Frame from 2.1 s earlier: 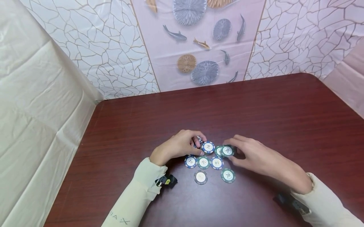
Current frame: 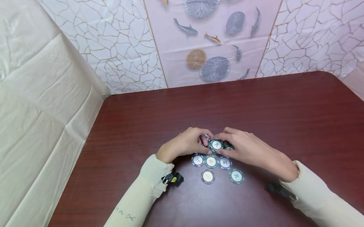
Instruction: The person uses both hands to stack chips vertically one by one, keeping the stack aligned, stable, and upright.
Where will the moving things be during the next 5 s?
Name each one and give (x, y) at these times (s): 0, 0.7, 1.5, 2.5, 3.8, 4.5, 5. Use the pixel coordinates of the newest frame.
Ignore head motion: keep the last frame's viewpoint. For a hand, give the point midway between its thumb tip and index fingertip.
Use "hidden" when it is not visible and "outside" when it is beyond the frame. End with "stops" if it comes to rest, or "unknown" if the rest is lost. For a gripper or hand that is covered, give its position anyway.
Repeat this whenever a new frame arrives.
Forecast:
green 20 poker chip: (229, 149) (229, 149) (229, 149) (232, 151) (232, 142) (227, 139) (223, 144)
right hand: (219, 145) (219, 146) (232, 147) (235, 152) (233, 145) (228, 142) (224, 145)

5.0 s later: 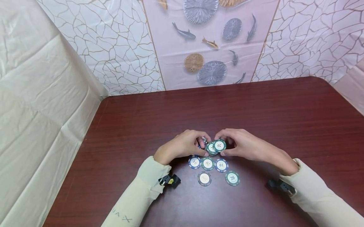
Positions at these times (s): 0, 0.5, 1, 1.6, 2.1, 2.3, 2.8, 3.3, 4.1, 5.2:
green 20 poker chip: (220, 146) (219, 145) (214, 146) stops
green 20 poker chip: (233, 178) (233, 178) (233, 178) (233, 178) (233, 178) (233, 178) (233, 178) (233, 178) (233, 175) (226, 155)
right hand: (221, 147) (220, 147) (216, 149) (215, 149) (216, 149) (218, 146) (229, 166) (235, 180) (236, 176) (227, 155)

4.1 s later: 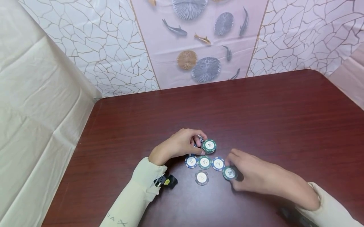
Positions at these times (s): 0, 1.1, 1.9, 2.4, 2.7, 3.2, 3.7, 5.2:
green 20 poker chip: (230, 173) (222, 153) (214, 145) (212, 144) (210, 144) stops
right hand: (233, 174) (223, 153) (216, 147) (214, 145) (213, 145) (212, 144) (211, 145) (220, 159)

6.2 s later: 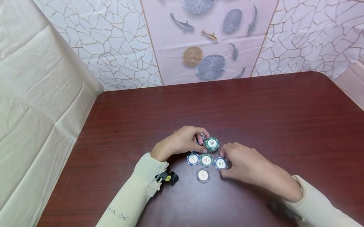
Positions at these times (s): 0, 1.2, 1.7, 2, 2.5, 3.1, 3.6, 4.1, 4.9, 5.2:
blue 10 poker chip: (221, 164) (224, 154) (222, 146) (220, 145) (215, 143) stops
left hand: (211, 145) (211, 145) (211, 145) (211, 145) (211, 145) (211, 144) (211, 145) (212, 145) (205, 135) (193, 132)
right hand: (225, 165) (228, 155) (222, 147) (221, 146) (216, 144) (212, 143) (214, 147) (217, 146) (215, 148) (215, 148)

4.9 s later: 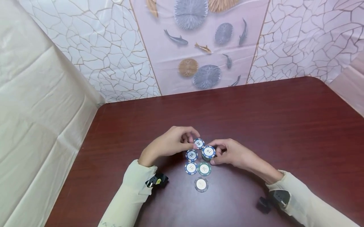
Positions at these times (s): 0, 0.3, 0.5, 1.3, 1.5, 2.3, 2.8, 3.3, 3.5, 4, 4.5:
black 100 poker chip: hidden (186, 146) (186, 146) (183, 147) (184, 145) (193, 143) (199, 144) (201, 147) (203, 148) (207, 149) (209, 150)
left hand: (201, 142) (189, 139) (189, 143) (187, 147) (187, 147) (197, 145) (204, 146) (205, 148) (206, 149) (210, 150) (212, 150)

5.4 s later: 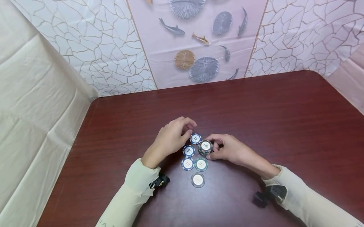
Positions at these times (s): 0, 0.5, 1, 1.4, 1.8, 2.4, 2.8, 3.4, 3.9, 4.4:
blue 10 poker chip: (196, 139) (196, 139) (194, 139) (195, 139) (194, 140) (193, 136) (197, 137) (204, 144) stops
left hand: (197, 129) (198, 136) (200, 139) (201, 140) (201, 141) (199, 137) (203, 139) (209, 146) stops

